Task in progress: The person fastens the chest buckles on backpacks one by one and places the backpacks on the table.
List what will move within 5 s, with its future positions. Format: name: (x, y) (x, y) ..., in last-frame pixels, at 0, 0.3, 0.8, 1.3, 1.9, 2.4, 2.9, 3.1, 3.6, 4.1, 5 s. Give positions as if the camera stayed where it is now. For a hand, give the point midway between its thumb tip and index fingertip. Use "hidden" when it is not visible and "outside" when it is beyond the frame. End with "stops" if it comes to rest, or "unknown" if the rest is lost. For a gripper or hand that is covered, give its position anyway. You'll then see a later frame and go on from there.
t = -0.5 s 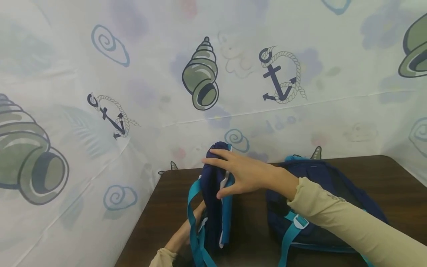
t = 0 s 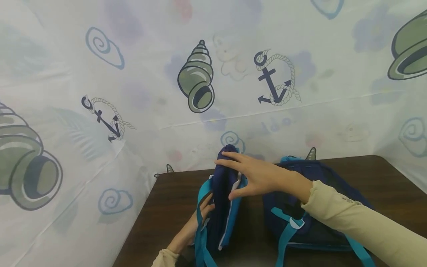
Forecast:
small navy backpack with turquoise straps: (220, 202) (225, 201) (221, 204) (216, 205) (210, 208) stops
left hand: (208, 198) (210, 198) (203, 199) (195, 200) (189, 201) (187, 204) (187, 204) (184, 200) (175, 218) (172, 217) (157, 238)
right hand: (216, 179) (222, 181) (230, 188) (233, 202) (230, 215) (233, 222) (213, 208) (205, 214) stops

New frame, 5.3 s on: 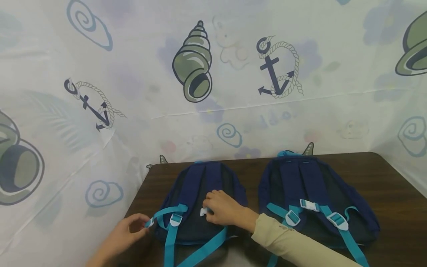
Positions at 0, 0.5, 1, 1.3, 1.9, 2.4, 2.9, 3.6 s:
left hand: (146, 225) (145, 197) (155, 186) (166, 184) (186, 201) (193, 205) stops

